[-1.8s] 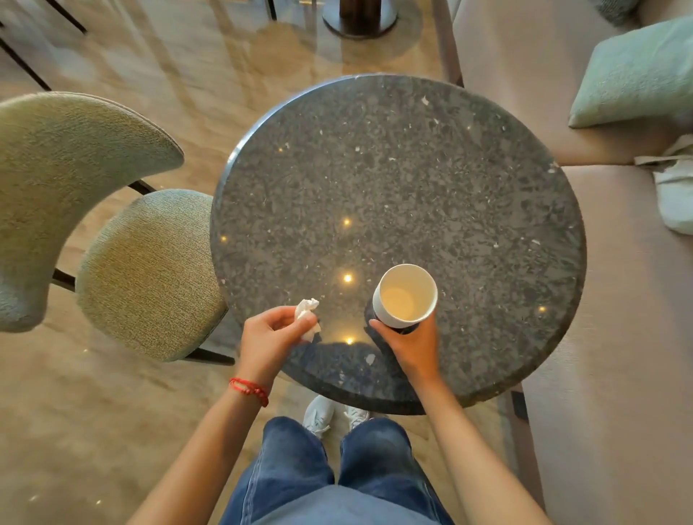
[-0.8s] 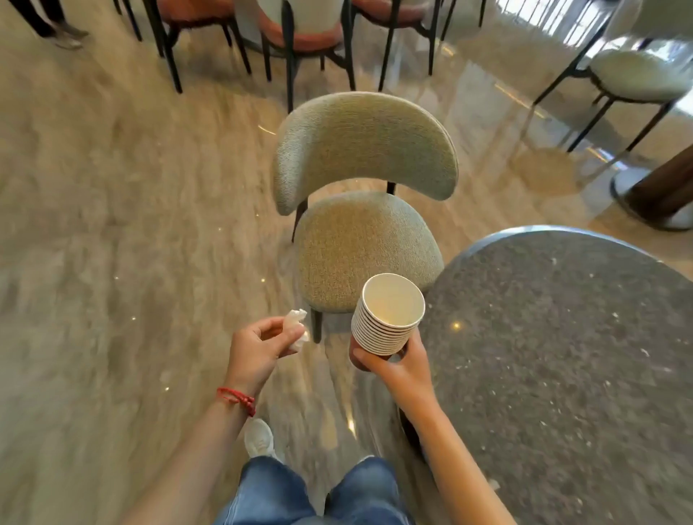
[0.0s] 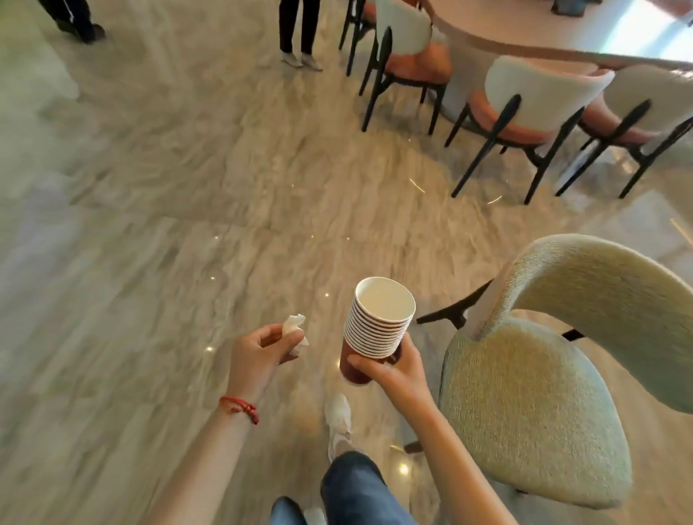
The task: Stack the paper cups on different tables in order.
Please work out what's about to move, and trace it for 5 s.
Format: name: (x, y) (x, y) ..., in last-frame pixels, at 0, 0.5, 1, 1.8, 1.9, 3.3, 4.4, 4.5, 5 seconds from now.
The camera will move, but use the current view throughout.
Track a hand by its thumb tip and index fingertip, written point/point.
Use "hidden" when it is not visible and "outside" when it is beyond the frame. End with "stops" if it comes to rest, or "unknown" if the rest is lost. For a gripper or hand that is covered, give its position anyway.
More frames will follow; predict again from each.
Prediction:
stack of red paper cups: (379, 320) (333, 169) (268, 103) (239, 11) (235, 5) outside outside outside outside
single red paper cup: (355, 368) (323, 201) (260, 126) (233, 27) (230, 21) outside outside outside outside
crumpled white paper ball: (295, 331) (268, 186) (212, 108) (200, 14) (197, 9) outside outside outside outside
left hand: (301, 332)/(296, 326) (272, 186)/(273, 190) (215, 109)/(215, 107) (202, 16)/(203, 13) (200, 10)/(200, 8) outside outside outside outside
right hand: (350, 363)/(371, 326) (317, 194)/(329, 178) (255, 119)/(265, 112) (229, 21)/(237, 18) (226, 15)/(233, 12) outside outside outside outside

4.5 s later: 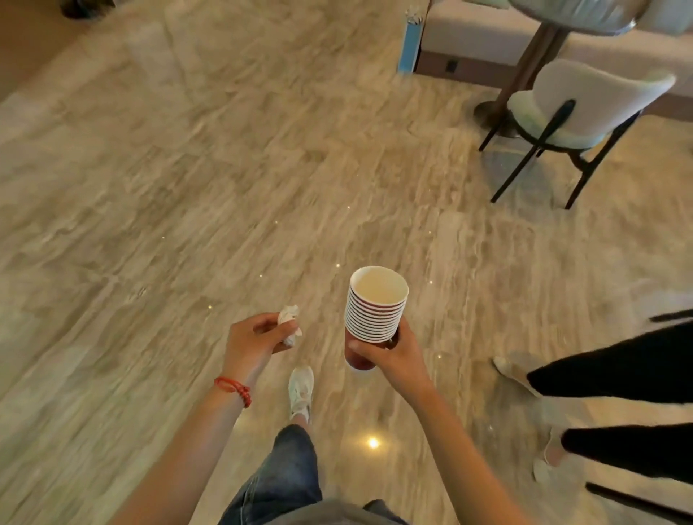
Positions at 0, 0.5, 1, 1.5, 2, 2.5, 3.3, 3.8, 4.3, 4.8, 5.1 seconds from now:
stack of red paper cups: (376, 307) (356, 138) (364, 49) (360, 4) outside outside outside outside outside outside outside
single red paper cup: (360, 356) (339, 166) (353, 69) (350, 19) outside outside outside outside outside outside outside
crumpled white paper ball: (289, 324) (291, 143) (313, 47) (319, 1) outside outside outside outside outside outside outside
left hand: (295, 322)/(294, 319) (295, 142)/(294, 140) (315, 50)/(316, 48) (321, 4)/(322, 0) outside outside outside outside outside outside outside
right hand: (350, 346)/(370, 312) (336, 159)/(350, 146) (350, 61)/(358, 58) (348, 13)/(356, 13) outside outside outside outside outside outside outside

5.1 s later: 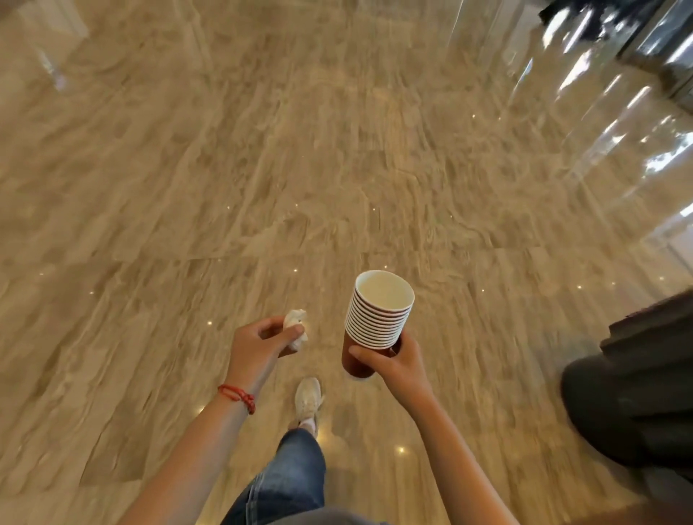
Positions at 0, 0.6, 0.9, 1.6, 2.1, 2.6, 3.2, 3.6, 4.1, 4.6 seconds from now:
stack of red paper cups: (379, 312) (357, 127) (359, 65) outside outside outside outside outside outside outside
single red paper cup: (358, 362) (343, 153) (348, 86) (344, 10) outside outside outside outside outside outside
crumpled white paper ball: (296, 328) (303, 134) (310, 68) outside outside outside outside outside outside outside
left hand: (301, 327)/(300, 322) (307, 134)/(307, 130) (312, 70)/(312, 63) outside outside outside outside outside outside outside
right hand: (351, 351)/(369, 321) (339, 144)/(352, 133) (345, 80)/(353, 73) (343, 7)/(350, 1) outside outside outside outside outside outside

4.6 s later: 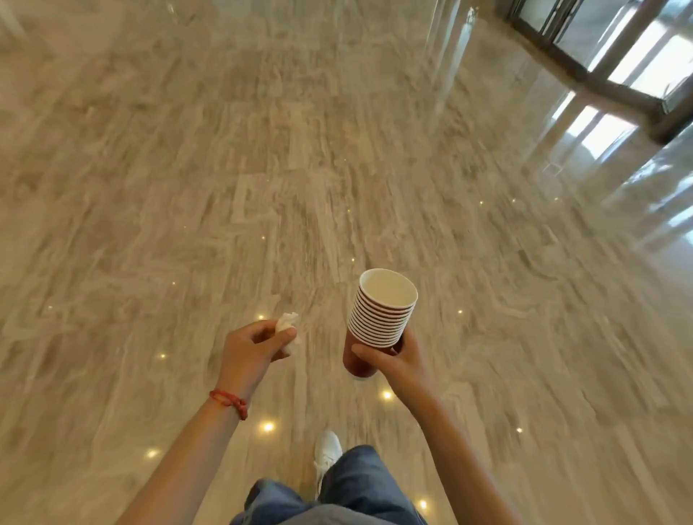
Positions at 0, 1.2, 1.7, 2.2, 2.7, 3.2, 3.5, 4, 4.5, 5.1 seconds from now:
stack of red paper cups: (381, 311) (353, 40) (346, 0) outside outside outside outside outside outside outside
single red paper cup: (360, 362) (343, 57) (338, 13) outside outside outside outside outside outside outside
crumpled white paper ball: (287, 329) (310, 44) (313, 5) outside outside outside outside outside outside outside
left hand: (294, 328)/(293, 325) (312, 45)/(312, 41) (314, 6)/(314, 3) outside outside outside outside outside outside outside
right hand: (355, 350)/(369, 319) (341, 54)/(347, 46) (336, 11)/(342, 4) outside outside outside outside outside outside outside

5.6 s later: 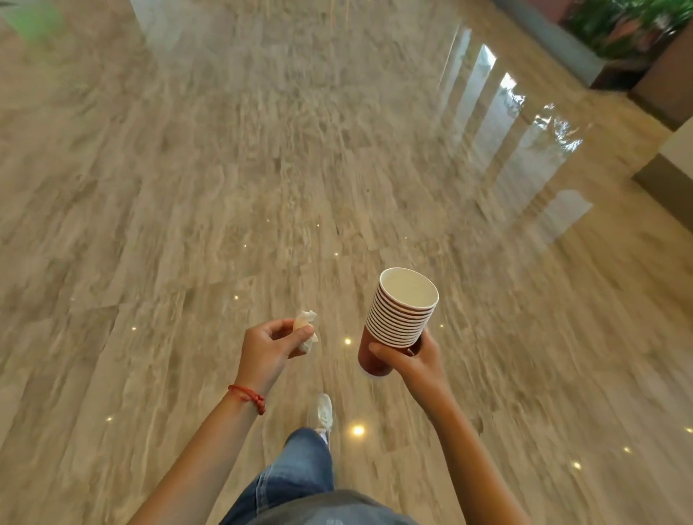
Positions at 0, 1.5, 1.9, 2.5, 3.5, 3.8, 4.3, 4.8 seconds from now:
stack of red paper cups: (401, 311) (419, 26) (435, 14) outside outside outside outside outside
single red paper cup: (375, 359) (403, 39) (420, 25) (456, 6) (514, 3) (550, 4) outside outside
crumpled white paper ball: (306, 329) (373, 27) (397, 14) outside outside outside outside outside
left hand: (311, 327)/(310, 323) (375, 28)/(376, 24) (399, 14)/(399, 13) outside outside outside outside outside
right hand: (372, 349)/(387, 321) (404, 39)/(413, 29) (420, 23)/(429, 17) (457, 5)/(467, 0) (516, 2)/(527, 2) (552, 3)/(563, 2) outside outside

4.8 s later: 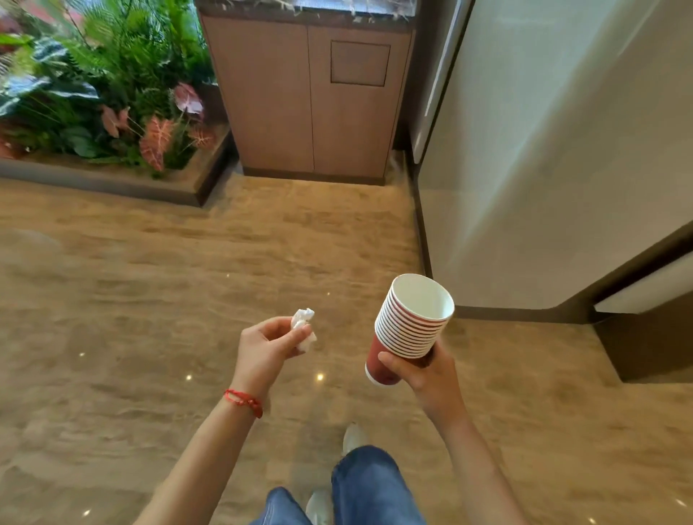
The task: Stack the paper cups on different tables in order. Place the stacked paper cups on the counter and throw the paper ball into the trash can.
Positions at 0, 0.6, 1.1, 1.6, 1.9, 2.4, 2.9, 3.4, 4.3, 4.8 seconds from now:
stack of red paper cups: (412, 318) (407, 126) (385, 35) (382, 4) outside outside outside outside outside outside
single red paper cup: (382, 367) (388, 155) (369, 57) (368, 22) outside outside outside outside outside outside
crumpled white paper ball: (303, 328) (339, 133) (333, 37) (340, 4) outside outside outside outside stops
left hand: (310, 325)/(311, 327) (342, 132)/(344, 131) (336, 36)/(337, 36) (342, 3)/(343, 5) outside outside outside outside outside outside
right hand: (381, 362)/(399, 331) (387, 150)/(398, 137) (368, 50)/(378, 45) (367, 21)/(376, 10) outside outside outside outside outside outside

